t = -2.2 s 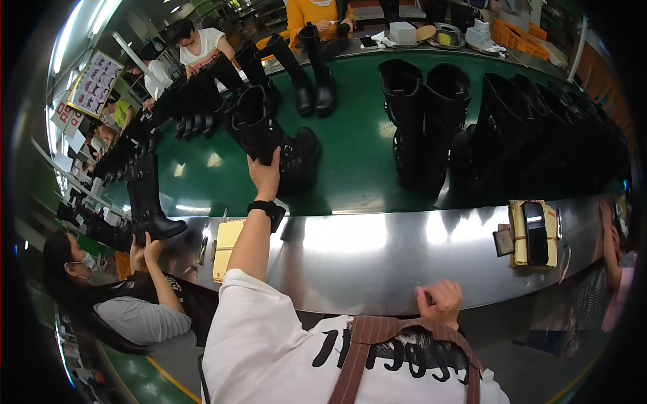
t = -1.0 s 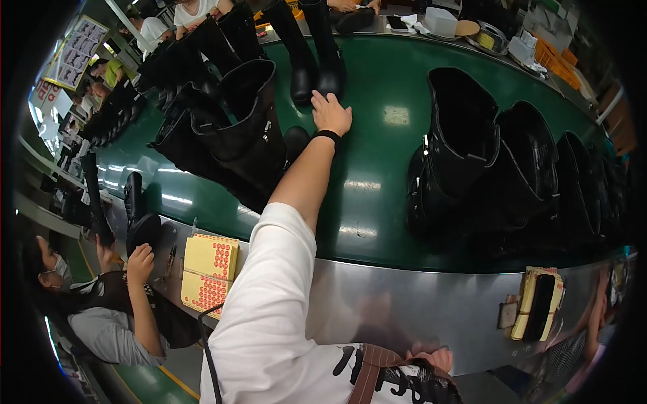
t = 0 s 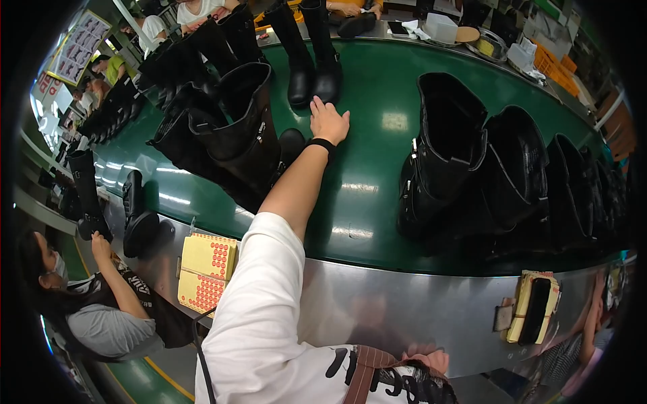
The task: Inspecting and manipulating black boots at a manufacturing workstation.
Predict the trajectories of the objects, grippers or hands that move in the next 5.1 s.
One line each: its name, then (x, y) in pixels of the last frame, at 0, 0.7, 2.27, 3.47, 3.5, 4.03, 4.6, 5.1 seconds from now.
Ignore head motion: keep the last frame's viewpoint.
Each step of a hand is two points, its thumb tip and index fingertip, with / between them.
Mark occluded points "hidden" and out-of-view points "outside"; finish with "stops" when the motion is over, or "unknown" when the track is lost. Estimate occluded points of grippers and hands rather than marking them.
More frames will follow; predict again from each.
tall black quilted boot: (440, 160) (440, 160) (396, 347) outside outside outside outside outside
tall black quilted boot: (502, 177) (502, 177) outside (442, 394) outside (496, 391) (508, 373) (508, 373)
metal thread snips: (562, 318) (562, 318) (562, 318) (562, 318) (562, 318) (557, 295) (553, 282) (580, 315)
left hand: (346, 114)/(328, 107) (364, 147)/(348, 138) outside outside outside outside outside outside
right hand: (403, 356)/(411, 361) (403, 353)/(410, 359) (471, 254)/(502, 224) (490, 341)/(515, 305) (479, 385)/(519, 340) (488, 403)/outside (561, 287)/(563, 285) (574, 327)/(573, 320)

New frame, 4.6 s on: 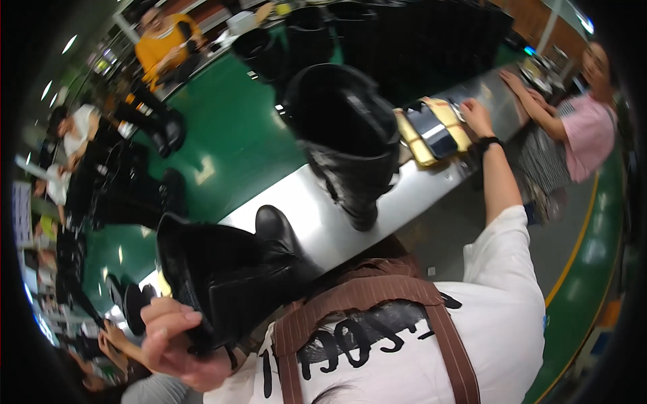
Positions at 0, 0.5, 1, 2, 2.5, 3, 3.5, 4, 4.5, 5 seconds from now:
tall black quilted boot: (233, 275) (207, 282) (204, 296) (218, 299) (225, 301) (222, 292) (225, 291) (216, 291) stops
metal thread snips: (460, 111) (506, 109) (311, 298) (221, 256) (219, 260) (216, 249) (220, 246) (198, 216) (206, 237) (232, 275)
left hand: (192, 379)/(149, 326) (185, 240)/(170, 202) (192, 235)/(207, 222) (202, 252)/(194, 238) (203, 257)/(197, 246) (206, 250)/(200, 237) (207, 249)/(203, 239) (199, 250)/(196, 240) (182, 240)/(169, 200) (119, 203)/(123, 204)
right hand: (461, 104)/(464, 103) (504, 117)/(500, 114) (346, 278)/(342, 294) (244, 261)/(269, 251) (243, 263)/(272, 254) (242, 254)/(266, 244) (244, 252)/(270, 244) (232, 220)/(256, 230) (237, 244)/(260, 231) (248, 289)/(266, 268)

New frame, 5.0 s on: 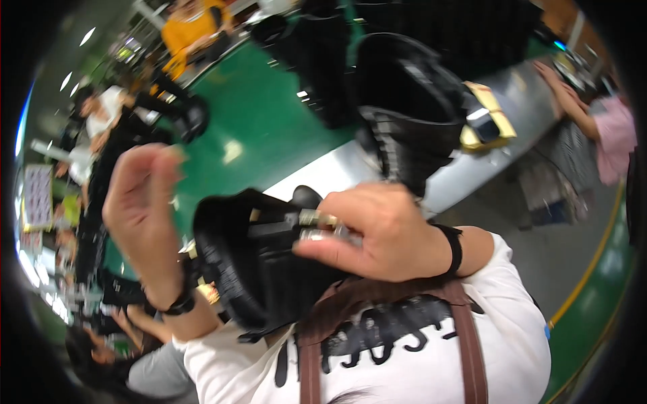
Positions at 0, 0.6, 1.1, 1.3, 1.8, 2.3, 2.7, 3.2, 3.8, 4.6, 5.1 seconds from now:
tall black quilted boot: (263, 258) (263, 258) (263, 258) (263, 258) (263, 258) (275, 251) (276, 253) (252, 210) (253, 203) (248, 210) (233, 215)
tall black quilted boot: (409, 111) (409, 111) (409, 111) (409, 111) (409, 111) (409, 111) (409, 111) (409, 111) (409, 111) (409, 111) (408, 145)
metal thread snips: (318, 224) (377, 207) (381, 207) (483, 206) (511, 93) hidden hidden hidden hidden hidden hidden
left hand: (168, 154)/(171, 156) (280, 221)/(283, 189) (234, 171)/(242, 170) (186, 165)/(190, 165) (210, 169)/(208, 172) (243, 193)/(226, 181) (321, 280)/(309, 258) (318, 249)/(307, 231) (332, 242)/(317, 229) (322, 238)/(304, 229) (337, 257)/(332, 266)
right hand: (312, 251)/(334, 228) (350, 239)/(380, 218) (344, 246)/(382, 223) (447, 212)/(477, 204) (512, 98)/(518, 97) (485, 161)/(480, 129) (407, 187)/(437, 149) (341, 231)/(345, 219) (331, 228)/(340, 222) (325, 256)/(337, 194) (415, 187)/(454, 176)

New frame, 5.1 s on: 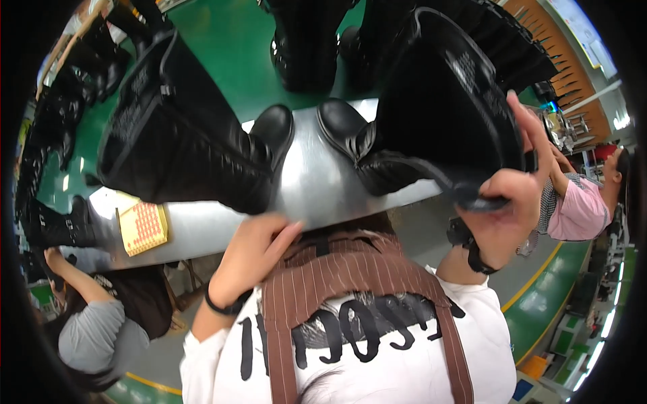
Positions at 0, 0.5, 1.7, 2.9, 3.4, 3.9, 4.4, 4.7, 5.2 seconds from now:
tall black quilted boot: (192, 141) (192, 141) (192, 141) (192, 141) (192, 141) (192, 141) (196, 174) (194, 166) (296, 168)
tall black quilted boot: (435, 126) (422, 120) (413, 109) (433, 106) (425, 101) (408, 107) (402, 145) (419, 144) (370, 147)
left hand: (296, 225)/(286, 234) (355, 194)/(349, 196) (311, 229)/(321, 220) (406, 124)/(380, 92) (420, 101)/(418, 135) (275, 246)/(252, 232) (266, 193)/(263, 172) (268, 193)/(269, 165) (258, 162)/(270, 136)
right hand: (442, 170)/(491, 174) (401, 196)/(413, 156) (364, 183)/(370, 165) (437, 139)/(531, 94) (381, 157)/(388, 130) (369, 189)/(372, 152) (359, 185)/(348, 168) (363, 185)/(348, 168) (362, 156)/(344, 140)

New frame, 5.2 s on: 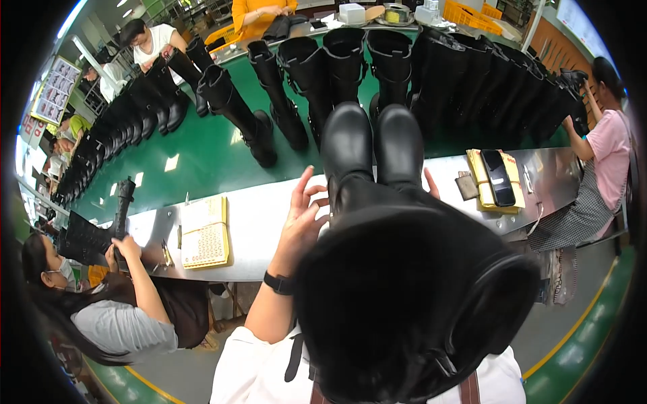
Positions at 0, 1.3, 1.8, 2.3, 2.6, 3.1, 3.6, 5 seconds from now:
tall black quilted boot: (352, 217) (325, 121) (335, 148) (337, 148) (334, 144) (332, 124) (348, 128) outside
tall black quilted boot: (414, 202) (415, 121) (417, 140) (420, 140) (415, 139) (416, 123) (421, 127) outside
left hand: (321, 208)/(332, 188) (302, 202)/(320, 186) (303, 200)/(325, 184) (304, 201)/(325, 187) (303, 201)/(324, 186) (305, 204)/(323, 186) (311, 193)/(347, 181) (275, 175)/(297, 170)
right hand: (408, 209)/(393, 195) (448, 204)/(426, 190) (447, 202)/(424, 190) (450, 197)/(427, 188) (447, 199)/(424, 188) (446, 202)/(422, 191) (425, 212)/(408, 190) unknown

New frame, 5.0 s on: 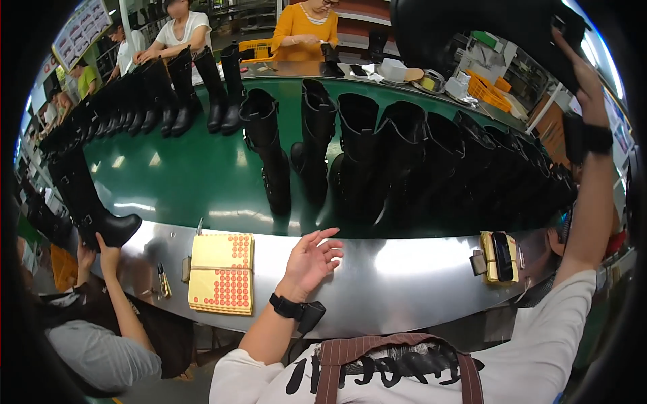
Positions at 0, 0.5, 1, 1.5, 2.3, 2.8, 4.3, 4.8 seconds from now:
tall black quilted boot: (470, 30) (386, 102) (381, 94) (392, 119) (392, 119) (392, 119) hidden hidden
tall black quilted boot: (516, 35) (404, 96) (400, 98) (418, 119) (418, 119) (418, 119) hidden hidden
tall black quilted boot: (354, 154) (354, 154) (354, 154) (354, 154) (313, 229) (345, 228) (436, 311) (409, 261)
tall black quilted boot: (396, 160) (396, 160) (396, 160) (396, 160) (445, 247) (491, 261) (511, 268) (508, 267)
left hand: (315, 232)/(338, 231) (298, 246)/(309, 240) (303, 245)/(310, 240) (304, 239)/(313, 236) (352, 284)/(339, 250) (372, 287)/(344, 237) (402, 389)/(432, 368) (393, 297)/(411, 269)
right hand: (551, 36)/(545, 33) (406, 70)/(415, 59) (389, 81)/(391, 65) (374, 153)/(370, 122) (498, 247)/(502, 206) (527, 272)/(535, 253) unknown

